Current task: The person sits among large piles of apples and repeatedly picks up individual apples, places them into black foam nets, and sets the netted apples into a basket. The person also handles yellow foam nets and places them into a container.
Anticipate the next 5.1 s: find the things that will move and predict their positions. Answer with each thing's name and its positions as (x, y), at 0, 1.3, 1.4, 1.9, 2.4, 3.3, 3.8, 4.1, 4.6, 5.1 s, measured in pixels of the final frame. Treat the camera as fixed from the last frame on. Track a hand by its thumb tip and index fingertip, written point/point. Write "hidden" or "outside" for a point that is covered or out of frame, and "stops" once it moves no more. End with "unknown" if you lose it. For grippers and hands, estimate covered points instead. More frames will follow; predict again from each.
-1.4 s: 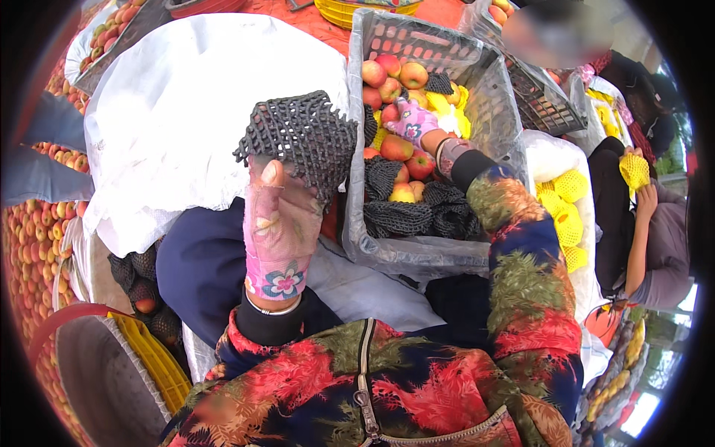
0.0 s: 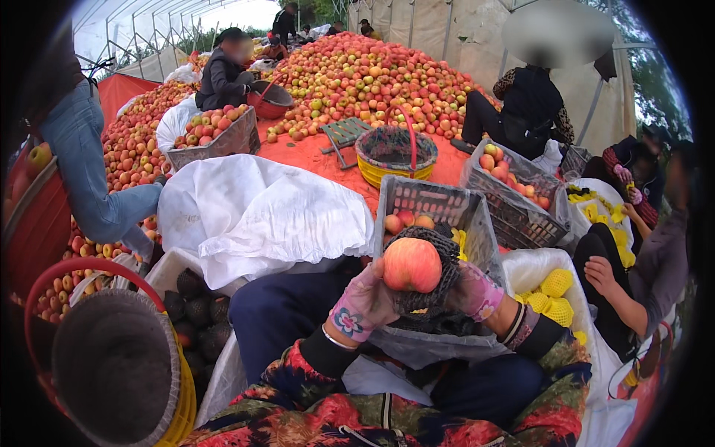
large white woven sack: (268, 218) (268, 218) (268, 218) (268, 218) (268, 218) (268, 218) (268, 218) (248, 196) (258, 200) (316, 206)
black foam net: (430, 266) (402, 252) (399, 256) (305, 242) (213, 279) hidden hidden hidden hidden hidden
red-yellow apple: (411, 266) (402, 252) (399, 253) (305, 242) (213, 283) hidden hidden hidden hidden hidden
black foam net: hidden hidden hidden hidden hidden hidden (415, 254) (459, 273) (456, 277) (455, 282)
left hand: (383, 258)/(421, 242) (403, 284)/(381, 229) (388, 269)/(380, 231) (297, 244)/(280, 219) (190, 276)/(212, 272) (313, 224)/(318, 208) (296, 175)/(286, 154) (256, 185)/(241, 160) (286, 197)/(284, 193) (325, 228)/(320, 225)
right hand: (444, 253)/(419, 250) (408, 256)/(417, 218) (402, 279)/(411, 218) (428, 266)/(425, 235) (432, 256)/(425, 244) (416, 270)/(417, 261) (411, 251)/(414, 246) (465, 264)/(468, 263) (460, 268)/(461, 265) (459, 273)/(459, 272)

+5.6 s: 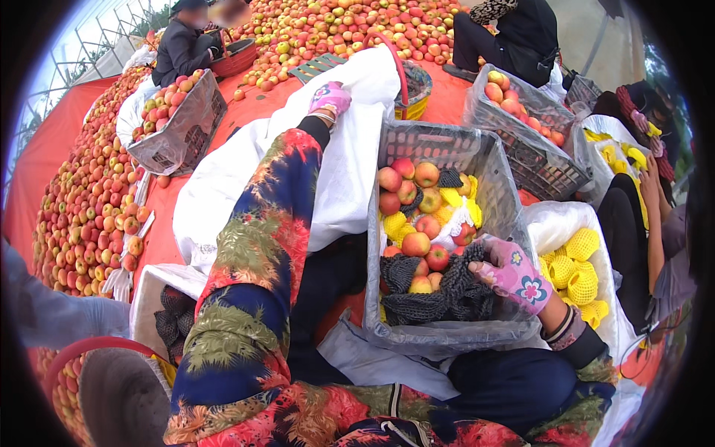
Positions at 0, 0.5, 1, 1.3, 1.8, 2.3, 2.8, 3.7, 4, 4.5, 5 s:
large white woven sack: (324, 168) (229, 160) (202, 212) (265, 157) (295, 176) (281, 187) stops
black foam net: (469, 268) (458, 260) (322, 169) (391, 156) (484, 146) (487, 204) (448, 250) (443, 234) (435, 257) (442, 240) (395, 236)
left hand: (344, 87)/(333, 77) (78, 108)/(79, 92) (120, 362)/(98, 331) (269, 188)/(252, 152) (297, 217)/(292, 207) (337, 171)/(336, 154) (437, 248)/(440, 228) (426, 239)/(414, 215) (422, 253)/(422, 222) (423, 268)/(423, 240) (342, 229)/(362, 216)
right hand: (471, 264)/(469, 258) (460, 258)/(457, 244) (305, 162)/(300, 140) (281, 266)/(283, 255) (491, 130)/(490, 129) (503, 186)/(500, 178) (476, 227)/(474, 214) (450, 232)/(451, 205) (440, 248)/(436, 231) (451, 223)/(455, 209) (399, 294)/(395, 282)

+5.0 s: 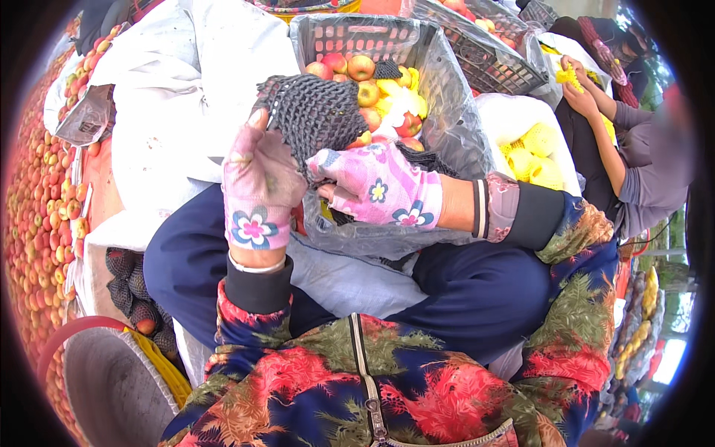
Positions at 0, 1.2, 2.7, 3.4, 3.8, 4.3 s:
black foam net: (313, 115) (337, 84) (296, 104) (323, 127) (110, 251) (132, 274)
red-yellow apple: hidden (381, 114) (305, 106) (337, 107) (111, 247) (132, 276)
left hand: (246, 116)/(269, 97) (376, 156)/(340, 99) (316, 148)/(258, 93) (303, 167)/(291, 109) (107, 268)/(103, 246) (124, 279)/(116, 264)
right hand: (332, 187)/(324, 173) (408, 95)/(381, 103) (380, 101)/(373, 70) (344, 138)/(349, 67) (389, 130)/(367, 85) (427, 97)/(414, 88)

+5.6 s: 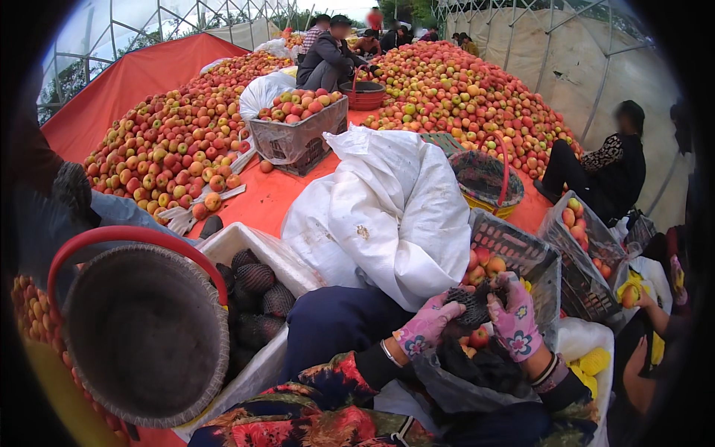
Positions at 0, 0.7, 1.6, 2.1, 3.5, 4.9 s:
black foam net: (474, 304) (454, 318) (473, 313) (481, 315) (441, 302) (481, 314)
red-yellow apple: hidden hidden hidden hidden (469, 258) (470, 324)
left hand: (464, 305)/(473, 292) (452, 303)/(465, 286) (462, 311)/(468, 291) (469, 342)/(479, 333) (428, 299)/(435, 289) (461, 326)/(479, 301)
right hand: (493, 297)/(495, 281) (465, 319)/(463, 317) (482, 308)/(481, 302) (493, 315)/(488, 299) (464, 266)/(474, 249) (490, 314)/(491, 295)

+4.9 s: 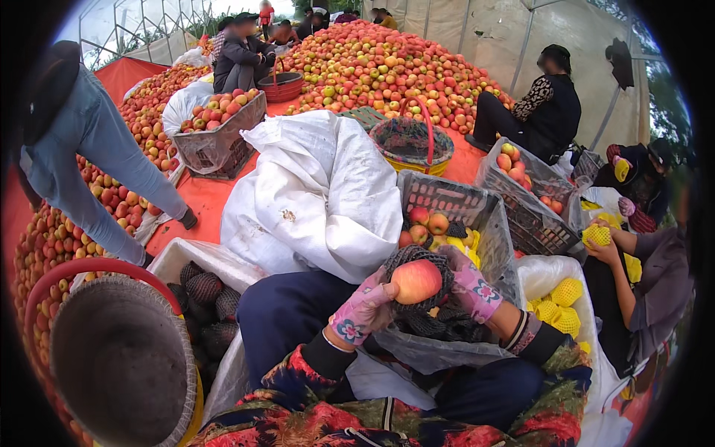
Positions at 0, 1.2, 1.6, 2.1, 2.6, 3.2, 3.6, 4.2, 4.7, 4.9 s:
black foam net: (422, 268) (406, 269) (284, 239) (204, 313) hidden hidden hidden hidden hidden hidden
red-yellow apple: (416, 282) (406, 269) (283, 242) (203, 311) hidden hidden hidden hidden hidden hidden
black foam net: hidden hidden hidden hidden hidden (438, 275) (425, 287) (408, 267) (432, 274) (429, 272)
left hand: (398, 284)/(416, 256) (408, 284)/(390, 249) (293, 258)/(255, 221) (194, 312)/(202, 312) (384, 233)/(389, 214) (422, 259)/(429, 256) (420, 270)/(432, 268) (400, 263)/(402, 257) (430, 298)/(440, 286) (439, 299)/(437, 283)
right hand: (434, 267)/(430, 249) (427, 287)/(434, 241) (432, 275)/(426, 237) (462, 251)/(448, 243) (453, 284)/(451, 277) (454, 267)/(451, 263) (427, 269)/(422, 260) (423, 276)/(432, 270) (441, 261)/(439, 255) (432, 271)/(435, 255)

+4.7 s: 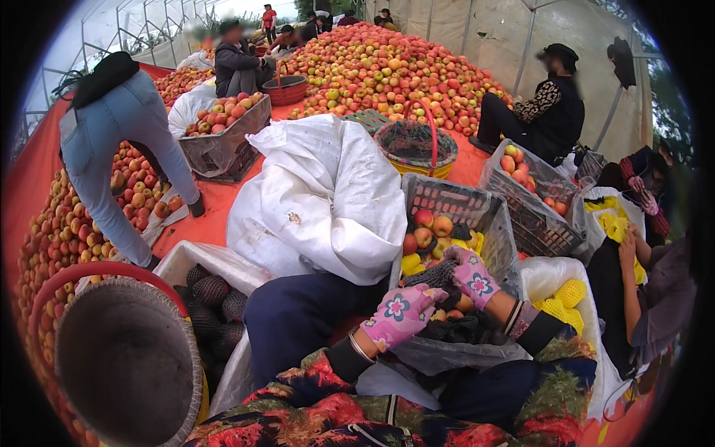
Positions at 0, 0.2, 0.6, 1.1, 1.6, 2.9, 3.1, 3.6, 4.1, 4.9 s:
black foam net: (436, 279) (433, 278) (413, 258) (380, 250) (389, 249) (388, 249) (399, 254) (436, 278) (423, 256) (403, 263)
yellow-red apple: hidden hidden hidden (438, 311) (438, 311) (438, 299) (454, 288) (422, 276) (417, 276) (404, 267)
small black foam net: hidden hidden hidden (442, 287) hidden (441, 271) stops
left hand: (432, 305)/(443, 293) (441, 307)/(440, 289) (395, 256)/(406, 243) (370, 266)/(369, 253) (383, 263)/(384, 252) (376, 268)/(379, 251) (408, 275)/(404, 250) (400, 272)/(422, 259) (411, 277)/(410, 249) (408, 279)/(393, 248)
right hand: (446, 266)/(443, 260) (435, 276)/(439, 260) (420, 301)/(420, 293) (455, 293)/(451, 279) (446, 281)/(443, 271) (439, 292)/(443, 282) (459, 277)/(456, 267) (457, 265)/(445, 271) (447, 253)/(447, 253) (407, 286)/(392, 280)

